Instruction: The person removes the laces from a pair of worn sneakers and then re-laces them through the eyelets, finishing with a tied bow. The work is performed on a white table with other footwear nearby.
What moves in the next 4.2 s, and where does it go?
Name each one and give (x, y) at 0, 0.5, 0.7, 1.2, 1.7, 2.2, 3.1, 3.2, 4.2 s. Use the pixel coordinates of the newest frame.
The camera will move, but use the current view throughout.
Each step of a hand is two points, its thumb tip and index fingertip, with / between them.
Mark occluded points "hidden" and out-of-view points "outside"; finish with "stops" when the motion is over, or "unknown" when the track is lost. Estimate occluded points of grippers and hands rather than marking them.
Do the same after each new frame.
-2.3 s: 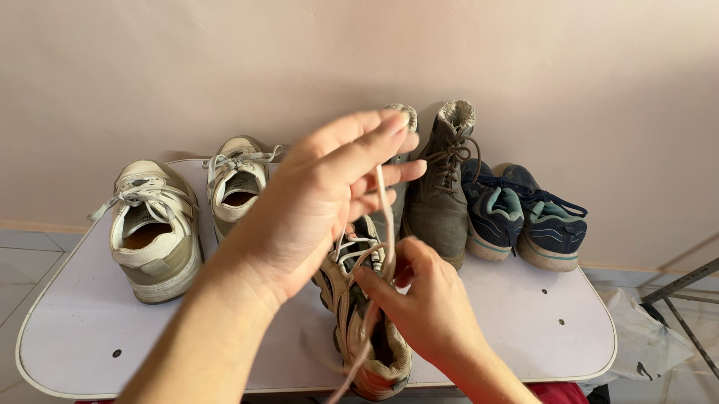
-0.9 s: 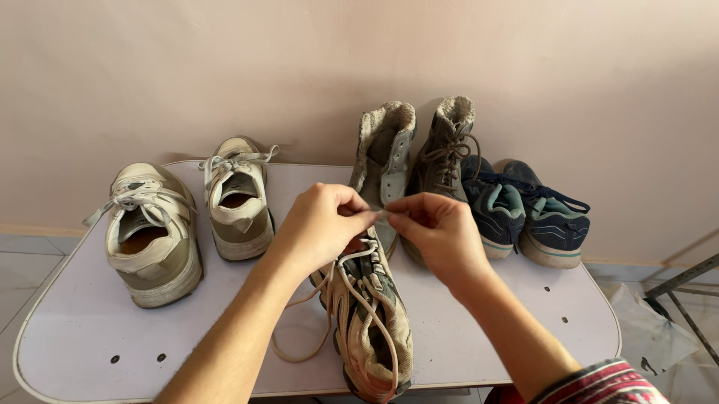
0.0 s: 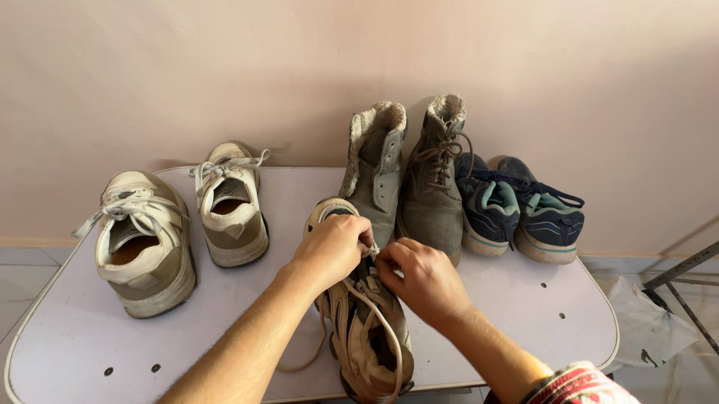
left hand: (363, 246)/(366, 247) (368, 252)/(362, 253) (370, 250)/(363, 252) (372, 249)/(363, 250) (376, 240)/(359, 243) (377, 246)/(364, 246) (371, 252)/(379, 250) (373, 251)/(382, 245) (374, 241)/(377, 230)

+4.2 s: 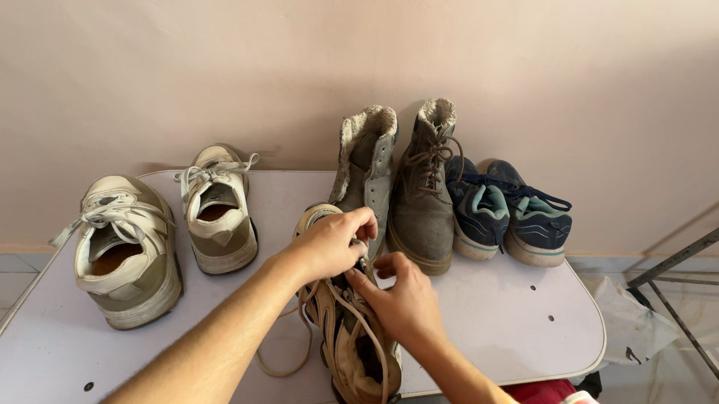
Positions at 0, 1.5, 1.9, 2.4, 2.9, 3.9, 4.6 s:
beige and black sneaker: (349, 309) (381, 309) (380, 308) (381, 309) (382, 309) (385, 312) (388, 315)
beige shoelace: (343, 299) (361, 324) (364, 321) (365, 322) (366, 320) (369, 324) (374, 333)
left hand: (364, 247)/(367, 236) (362, 257)/(358, 256) (362, 256)/(358, 258) (368, 260)/(362, 260) (365, 257)/(362, 257) (347, 270)/(357, 263) (358, 281)/(358, 273)
right hand: (356, 273)/(378, 269) (384, 269)/(382, 260) (384, 268)/(384, 259) (384, 266)/(383, 260) (385, 266)/(383, 259) (384, 282)/(385, 272) (386, 278)/(391, 273)

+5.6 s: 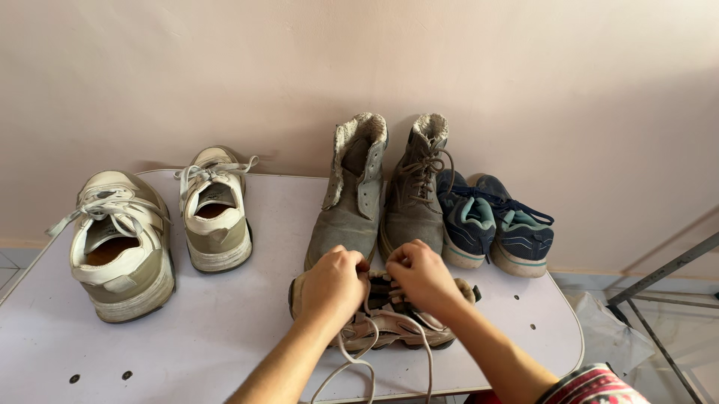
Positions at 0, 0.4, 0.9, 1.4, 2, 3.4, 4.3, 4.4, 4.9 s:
beige and black sneaker: (384, 312) (383, 316) (387, 328) (387, 329) (387, 329) (385, 326) (392, 328) stops
beige shoelace: (368, 323) (368, 325) (373, 330) (378, 339) (379, 338) (376, 333) stops
left hand: (359, 274)/(362, 269) (355, 282)/(360, 271) (357, 294)/(361, 288) (374, 298)/(364, 291) (360, 291)/(363, 287) (364, 291)/(364, 284) (355, 290)/(361, 279) (358, 293)/(361, 285) (371, 287)/(364, 278)
right hand: (389, 264)/(394, 261) (383, 284)/(384, 271) (389, 296)/(387, 289) (389, 287)/(394, 280) (392, 294)/(387, 289) (389, 292)/(386, 289) (382, 289)/(391, 283) (383, 287)/(391, 282) (382, 283)/(391, 279)

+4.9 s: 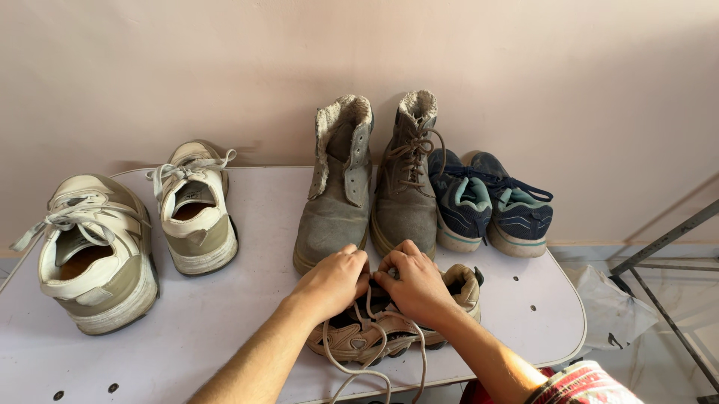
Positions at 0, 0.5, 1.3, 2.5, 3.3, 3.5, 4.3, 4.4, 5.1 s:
beige and black sneaker: (390, 320) (389, 321) (387, 322) (395, 331) (397, 334) (400, 336) stops
left hand: (365, 281)/(357, 273) (366, 278)/(360, 276) (362, 280)/(360, 275) (370, 292)/(368, 275) (377, 286)/(375, 271) (378, 286)/(379, 271) (379, 287)/(381, 284) stops
right hand: (376, 277)/(386, 271) (377, 277)/(385, 272) (383, 284)/(383, 275) (384, 298)/(391, 291) (399, 294)/(404, 285) (404, 288)/(403, 282) (408, 290)/(402, 285) (408, 293)/(403, 288) (411, 296)/(411, 288)

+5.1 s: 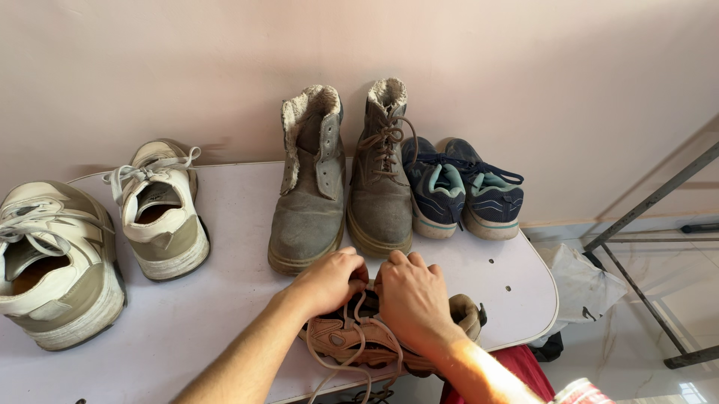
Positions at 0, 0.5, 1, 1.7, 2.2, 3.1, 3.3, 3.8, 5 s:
beige and black sneaker: (388, 331) (390, 333) (391, 336) (392, 336) (392, 337) (388, 336) (389, 335) (389, 336) (402, 324)
beige shoelace: (358, 322) (360, 322) (361, 325) (363, 325) (363, 324) (365, 323) (366, 319) (365, 321) (376, 294)
left hand: (358, 286)/(360, 282) (365, 291)/(363, 281) (362, 288)/(363, 285) (364, 287)/(370, 278) (364, 287)/(365, 286) (374, 287)/(373, 283) (373, 286)/(371, 284) (371, 285)/(370, 281) (368, 279)/(359, 274)
right hand: (393, 291)/(392, 282) (388, 287)/(392, 285) (392, 288)/(394, 292) (400, 290)/(395, 286) (394, 293)/(393, 287) (391, 288)/(394, 283) (388, 287)/(391, 283) (387, 290)/(395, 281) (521, 165)/(497, 168)

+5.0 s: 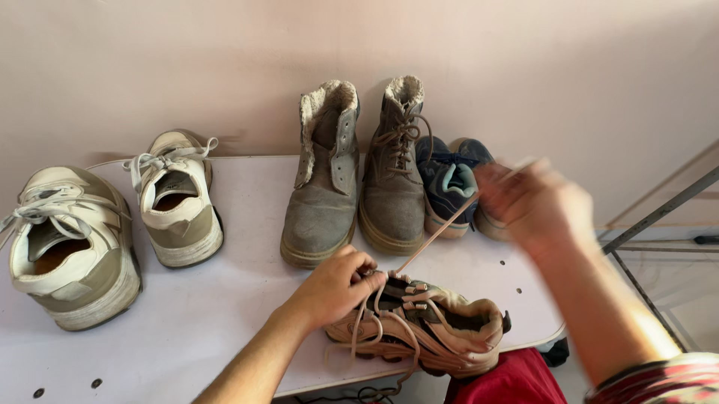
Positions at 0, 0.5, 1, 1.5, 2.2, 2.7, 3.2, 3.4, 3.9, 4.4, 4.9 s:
beige and black sneaker: (413, 323) (429, 322) (411, 317) (330, 253) (317, 235) (314, 235) (319, 239) stops
beige shoelace: (385, 292) (394, 295) (390, 292) (338, 218) (332, 202) (336, 204) (331, 204) (328, 204) (326, 213) (337, 207) (344, 201)
left hand: (380, 277)/(370, 271) (378, 284)/(365, 272) (365, 341)/(331, 317) (375, 286)/(300, 224) (356, 247)/(289, 202) (341, 248)/(288, 206) (330, 257)/(294, 247) (317, 253)/(296, 258) (286, 156)/(278, 151) (302, 171)/(293, 148) (307, 148)/(306, 120)
right hand: (538, 168)/(514, 170) (432, 233)/(434, 224) (429, 256)/(428, 259) (394, 215)/(377, 224) (348, 220)/(360, 221) (389, 230)/(397, 233) (358, 252)/(368, 233) (361, 256)/(370, 237) (340, 254)/(334, 271) (436, 188)/(431, 211) (372, 233)/(369, 216)

